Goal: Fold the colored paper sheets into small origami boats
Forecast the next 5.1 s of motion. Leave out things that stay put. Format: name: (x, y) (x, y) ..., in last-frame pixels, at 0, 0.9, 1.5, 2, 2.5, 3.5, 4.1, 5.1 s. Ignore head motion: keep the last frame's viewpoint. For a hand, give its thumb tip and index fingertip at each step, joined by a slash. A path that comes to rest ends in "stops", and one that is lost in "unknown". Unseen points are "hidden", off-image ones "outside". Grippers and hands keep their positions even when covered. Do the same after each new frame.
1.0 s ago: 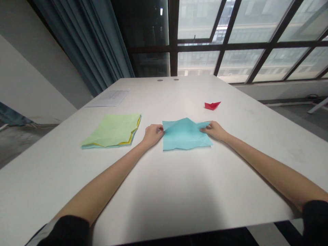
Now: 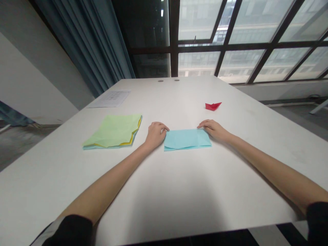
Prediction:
left hand: (165, 131)/(169, 132) (184, 144)/(184, 133) (182, 148)/(177, 132) (178, 151)/(173, 131) (178, 151)/(172, 131) (176, 142)/(173, 127) (181, 142)/(182, 137) (169, 135)/(163, 125)
right hand: (204, 127)/(197, 129) (190, 140)/(186, 131) (192, 148)/(189, 130) (198, 154)/(188, 131) (203, 152)/(193, 138) (199, 139)/(195, 133) (203, 122)/(202, 121) (203, 130)/(202, 126)

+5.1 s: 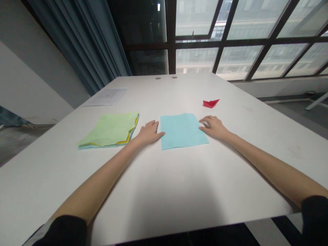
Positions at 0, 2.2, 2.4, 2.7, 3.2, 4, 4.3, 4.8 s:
right hand: (200, 127)/(199, 123) (201, 126)/(200, 126) (204, 127)/(198, 127) (206, 125)/(197, 126) (189, 136)/(184, 127) (187, 143)/(184, 128) (191, 144)/(186, 128) (196, 147)/(187, 127)

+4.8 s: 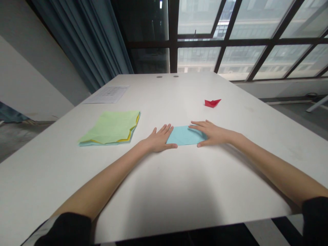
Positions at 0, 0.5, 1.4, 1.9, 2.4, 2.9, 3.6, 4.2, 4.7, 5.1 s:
light blue paper sheet: (184, 135) (185, 136) (186, 135) (184, 134) (184, 131) (184, 129) (184, 138) stops
left hand: (178, 146)/(173, 127) (177, 137)/(174, 126) (170, 135)/(165, 124) (164, 133)/(164, 126) (161, 130)/(163, 125) (157, 131)/(160, 130) (158, 128)/(162, 129) (183, 140)/(182, 133) (187, 145)/(179, 128) (178, 144)/(164, 125)
right hand: (198, 147)/(189, 127) (196, 135)/(195, 135) (201, 127)/(204, 125) (202, 131)/(205, 128) (204, 129)/(209, 129) (207, 128)/(205, 128) (210, 127)/(202, 129) (190, 140)/(186, 134) (189, 146)/(186, 128) (194, 148)/(191, 127)

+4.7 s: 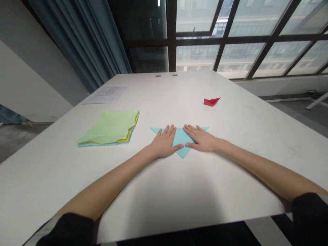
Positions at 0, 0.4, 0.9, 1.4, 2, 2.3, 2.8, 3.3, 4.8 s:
light blue paper sheet: (181, 139) (180, 139) (180, 140) (179, 141) (184, 136) (186, 131) (185, 134) (182, 131) (182, 129)
left hand: (184, 145)/(176, 128) (175, 145)/(161, 125) (173, 146)/(163, 125) (173, 147)/(164, 125) (167, 122)/(161, 116) (171, 133)/(163, 117) (179, 152)/(178, 135) (164, 140)/(164, 125) (155, 129)/(156, 129)
right hand: (185, 146)/(183, 128) (191, 148)/(188, 127) (193, 149)/(185, 128) (192, 146)/(186, 137) (194, 127)/(193, 130) (200, 119)/(198, 119) (195, 130)/(191, 124) (196, 129)/(195, 129) (200, 127)/(200, 126)

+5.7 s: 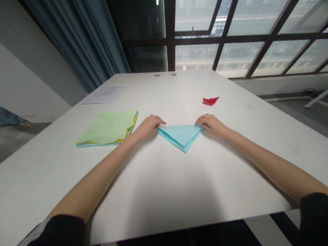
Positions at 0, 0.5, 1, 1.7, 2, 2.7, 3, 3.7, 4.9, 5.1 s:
light blue paper sheet: (182, 135) (183, 136) (184, 136) (183, 137) (182, 137) (183, 140) (187, 133) (186, 126) (183, 129) (183, 127)
left hand: (158, 125)/(165, 125) (173, 134)/(173, 131) (185, 144)/(180, 127) (173, 143)/(164, 123) unknown
right hand: (205, 125)/(194, 127) (190, 136)/(187, 133) (186, 146)/(182, 127) (194, 144)/(191, 123) (195, 145)/(190, 123) (194, 129)/(194, 131) (199, 115)/(201, 119) (202, 113)/(204, 117) (197, 121)/(195, 117) (197, 121)/(196, 116)

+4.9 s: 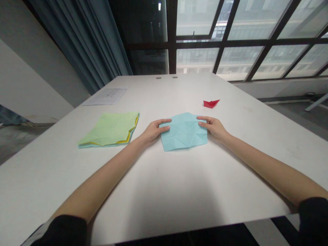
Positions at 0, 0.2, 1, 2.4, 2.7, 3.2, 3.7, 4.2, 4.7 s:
light blue paper sheet: (184, 131) (185, 130) (184, 134) (184, 143) (181, 133) (184, 130) (187, 138) (186, 132) (184, 135)
left hand: (172, 129)/(172, 121) (172, 130)/(170, 121) (176, 129)/(174, 127) (183, 132)/(180, 131) (177, 124)/(173, 125) (175, 130)/(172, 130) (178, 138)/(182, 133) (183, 143)/(185, 137) (181, 139)/(182, 135)
right hand: (198, 124)/(196, 119) (198, 123)/(197, 118) (197, 123)/(195, 122) (189, 132)/(189, 131) (198, 120)/(188, 129) (192, 129)/(192, 122) (191, 130)/(191, 122) (195, 126)/(193, 122) (190, 136)/(186, 133)

